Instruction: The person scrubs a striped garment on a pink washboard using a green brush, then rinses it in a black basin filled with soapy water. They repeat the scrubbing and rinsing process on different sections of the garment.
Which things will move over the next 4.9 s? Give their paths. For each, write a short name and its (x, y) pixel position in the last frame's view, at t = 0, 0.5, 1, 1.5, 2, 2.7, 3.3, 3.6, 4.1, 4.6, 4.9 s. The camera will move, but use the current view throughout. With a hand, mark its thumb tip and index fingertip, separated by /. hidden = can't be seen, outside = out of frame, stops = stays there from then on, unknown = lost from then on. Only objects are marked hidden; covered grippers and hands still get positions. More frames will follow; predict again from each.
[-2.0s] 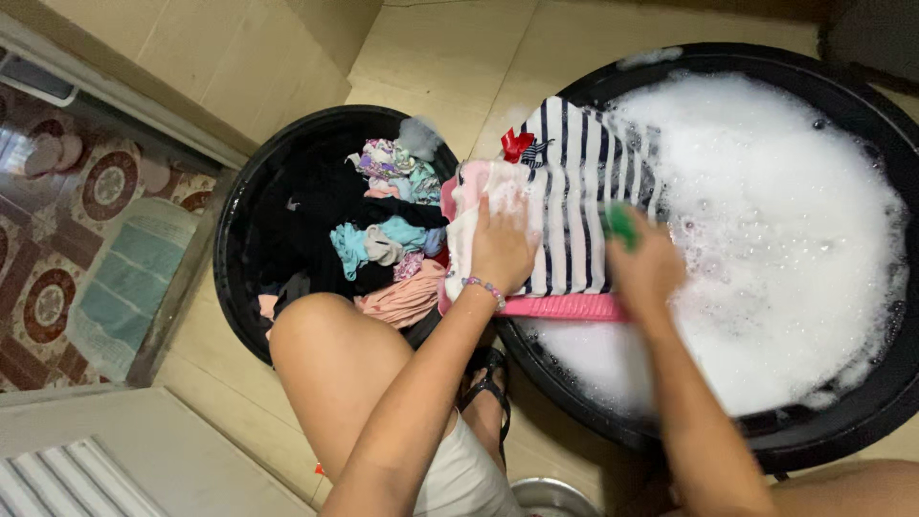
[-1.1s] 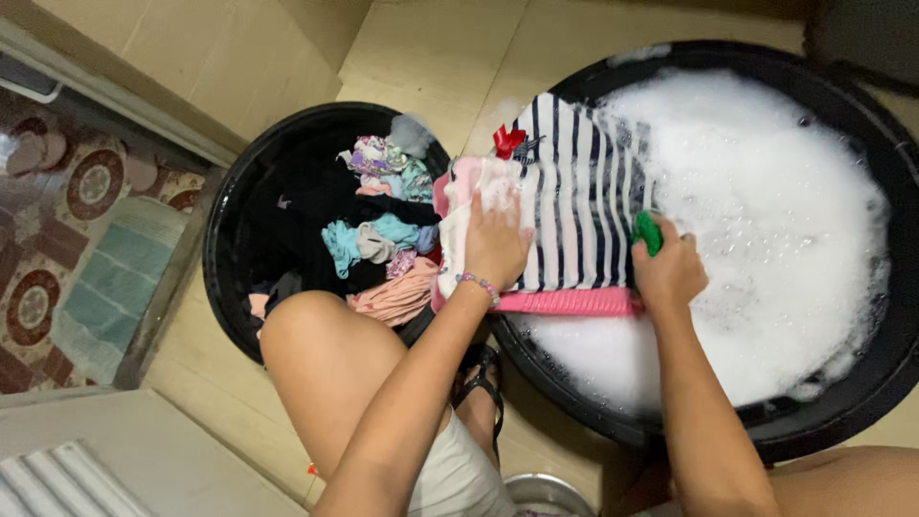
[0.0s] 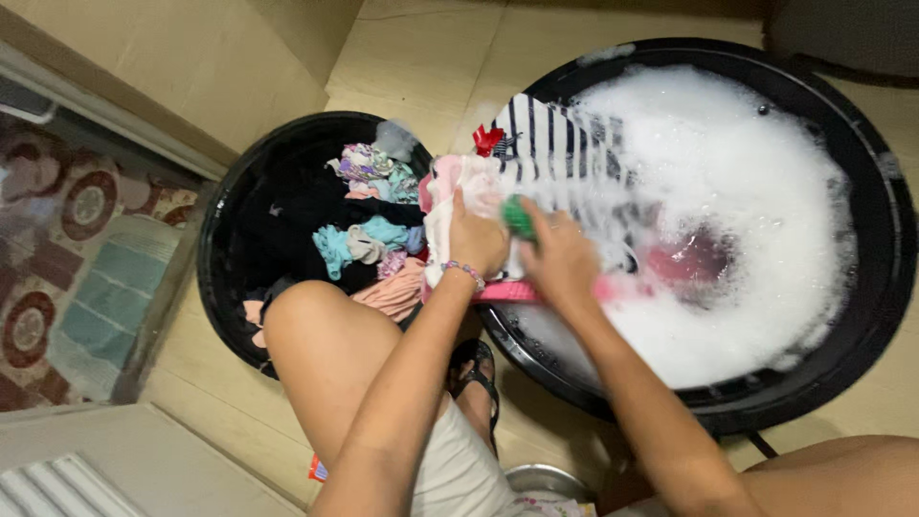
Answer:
green scrub brush: (518, 220) (569, 211) (616, 200) (630, 230) (568, 241) (720, 257) (596, 225) (629, 233) (626, 220) (567, 193) (617, 189)
left hand: (504, 230)/(490, 219) (511, 225)/(493, 202) (518, 221)/(497, 189) stops
right hand: (553, 243)/(547, 207) (575, 230)/(581, 209) (592, 209)/(601, 177) (604, 242)/(619, 209) (575, 241)/(589, 250) (698, 273)/(732, 249) (578, 242)/(588, 211) (608, 242)/(630, 212) (603, 230)/(615, 199) (571, 211)/(574, 182) (596, 197)/(608, 168)

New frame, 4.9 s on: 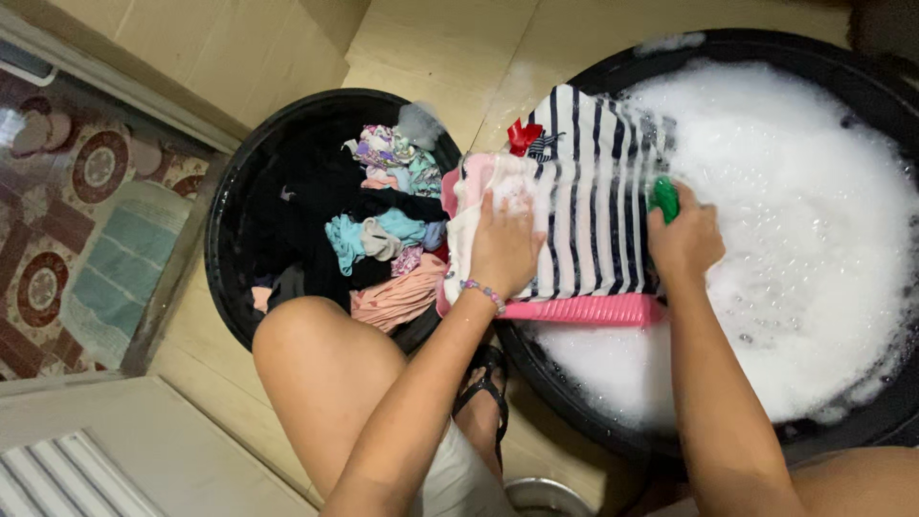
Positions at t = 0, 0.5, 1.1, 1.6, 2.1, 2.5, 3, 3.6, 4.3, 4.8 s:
navy and white striped garment: (569, 198) (570, 200) (581, 197) (579, 220) (574, 234) (561, 170) (570, 259) (551, 224) (553, 228) (566, 241)
green scrub brush: (665, 200) (667, 207) (558, 245) (698, 290) (713, 279) (843, 186) (777, 292) (620, 267) (595, 246) (714, 282)
left hand: (545, 232)/(526, 195) (543, 236)/(525, 196) (537, 231)/(525, 194) (498, 211)/(476, 205) (478, 201)/(478, 206) (381, 110)/(408, 104) (475, 238)/(488, 213) (529, 270)/(525, 271) (536, 269)/(533, 266) (534, 261)/(530, 256)
right hand: (640, 207)/(657, 175) (642, 218)/(656, 186) (574, 263)/(590, 222) (716, 264)/(702, 279) (705, 250)/(695, 257) (868, 159)/(817, 166) (750, 290)/(811, 303) (624, 288)/(631, 237) (610, 268)/(612, 221) (722, 262)/(707, 269)

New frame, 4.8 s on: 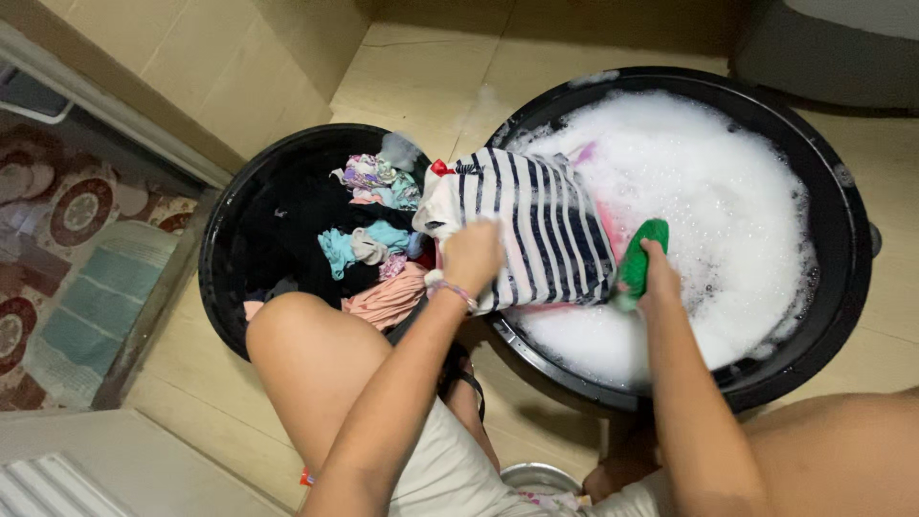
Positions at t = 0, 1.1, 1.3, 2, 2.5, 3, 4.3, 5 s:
navy and white striped garment: (520, 230) (492, 196) (522, 191) (628, 141) (610, 248) (606, 263) (588, 246) (575, 234)
green scrub brush: (640, 258) (695, 198) (787, 157) outside (761, 268) (726, 311) (712, 237) (499, 218)
left hand: (494, 243)/(490, 240) (374, 165)/(402, 165) (357, 132)/(385, 135) (481, 112)/(498, 90) (505, 282)/(506, 286) (531, 303)/(503, 295) (528, 212)/(495, 192) (483, 211)/(475, 203)
right hand: (643, 241)/(634, 250) (705, 170)/(684, 172) (812, 123)/(773, 125) outside/(914, 140) (743, 258)/(756, 276) (706, 313)/(732, 303) (697, 252)/(734, 253) (510, 240)/(514, 198)

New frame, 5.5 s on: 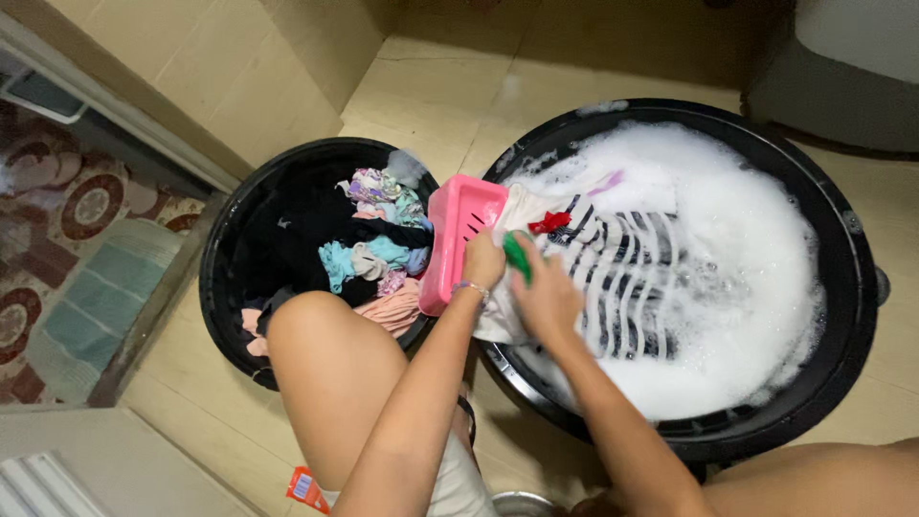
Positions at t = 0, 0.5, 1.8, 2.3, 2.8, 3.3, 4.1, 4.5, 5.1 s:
navy and white striped garment: (586, 270) (589, 269) (586, 268) (549, 265) (541, 265) (535, 264) (538, 252) (550, 253) (543, 260)
green scrub brush: (517, 257) (527, 259) (563, 259) (623, 282) (721, 309) (615, 273) (546, 250) (506, 256) (618, 273)
left hand: (505, 231)/(496, 241) (501, 243)/(495, 236) (506, 236)/(496, 235) (481, 206)/(476, 202) (449, 216)/(446, 218) (452, 212)/(444, 219) (452, 205)/(446, 219) (453, 209)/(447, 219) (450, 213)/(445, 221)
right hand: (535, 279)/(534, 244) (539, 287)/(541, 251) (554, 282)/(562, 247) (612, 291)/(635, 261) (705, 326)/(733, 311) (606, 282)/(620, 246) (542, 280)/(548, 247) (519, 283)/(523, 250) (598, 276)/(614, 245)

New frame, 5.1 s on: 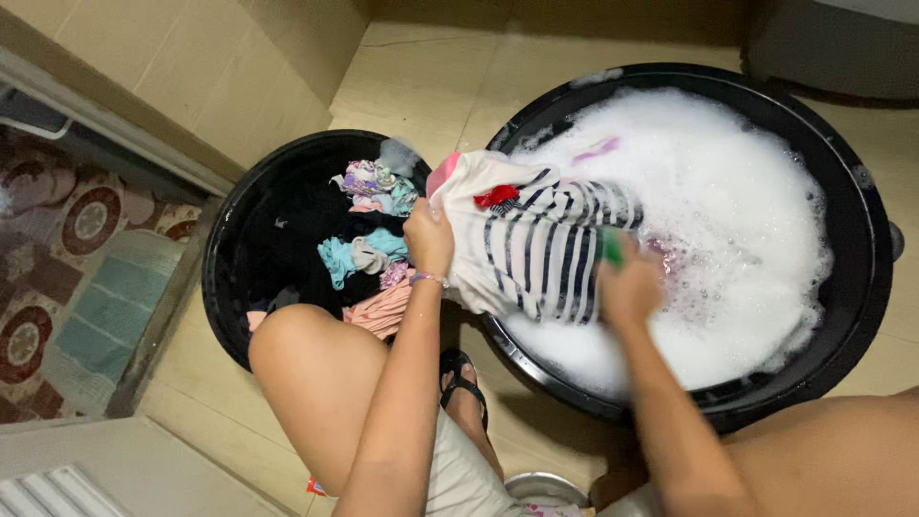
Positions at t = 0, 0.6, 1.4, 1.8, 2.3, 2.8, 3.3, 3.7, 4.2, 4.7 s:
navy and white striped garment: (536, 241) (534, 241) (537, 248) (561, 268) (565, 275) (553, 251) (546, 254) (546, 255) (543, 253) (538, 253)
green scrub brush: (612, 248) (605, 230) (621, 286) (656, 332) (717, 253) (522, 206) (514, 214) (507, 208) (500, 203) (552, 213)
left hand: (436, 202)/(432, 209) (441, 201)/(436, 211) (462, 211)/(447, 214) (468, 247)/(465, 246) (496, 207)/(474, 206) (445, 178)/(428, 184) (448, 182)/(430, 188) stops
right hand: (592, 254)/(606, 220) (592, 247)/(604, 213) (623, 262)/(621, 278) (646, 312)/(666, 329) (693, 271)/(748, 266) (542, 232)/(557, 197) (532, 237)/(534, 198) (530, 230)/(530, 197) (514, 235)/(515, 198) (546, 238)/(552, 200)

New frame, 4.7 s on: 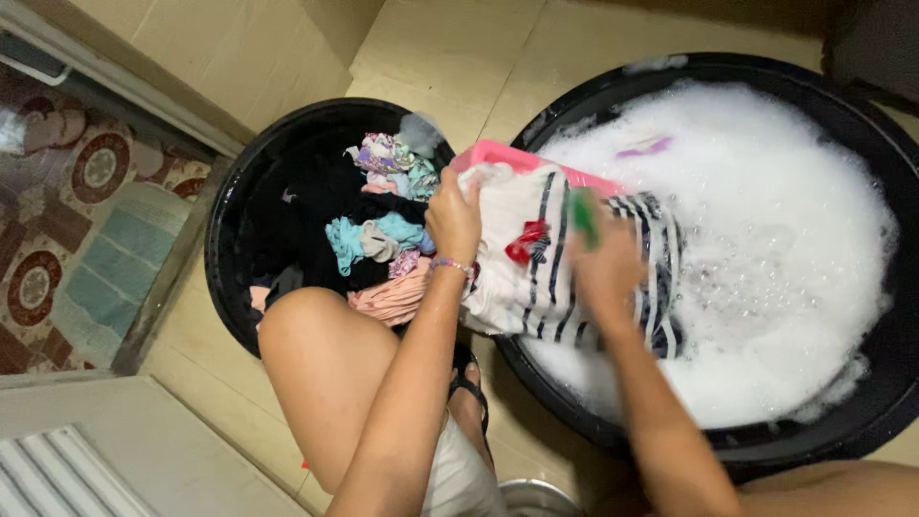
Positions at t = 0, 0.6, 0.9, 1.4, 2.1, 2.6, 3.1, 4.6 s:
navy and white striped garment: (563, 258) (560, 263) (561, 263) (545, 256) (560, 253) (551, 251) (550, 247) (555, 257)
green scrub brush: (583, 218) (656, 256) (595, 244) (656, 290) (533, 243) (550, 239) (599, 231) (655, 226)
left hand: (476, 178)/(454, 180) (476, 177)/(453, 179) (473, 177)/(455, 178) (448, 166)/(433, 164) (514, 238)/(517, 213) (516, 236)/(515, 223) stops
right hand: (573, 244)/(585, 204) (634, 260)/(657, 221) (591, 272)/(597, 229) (652, 278)/(661, 249) (551, 272)/(565, 235) (565, 269)/(567, 229) (600, 258)/(615, 224) (636, 230)/(655, 198)

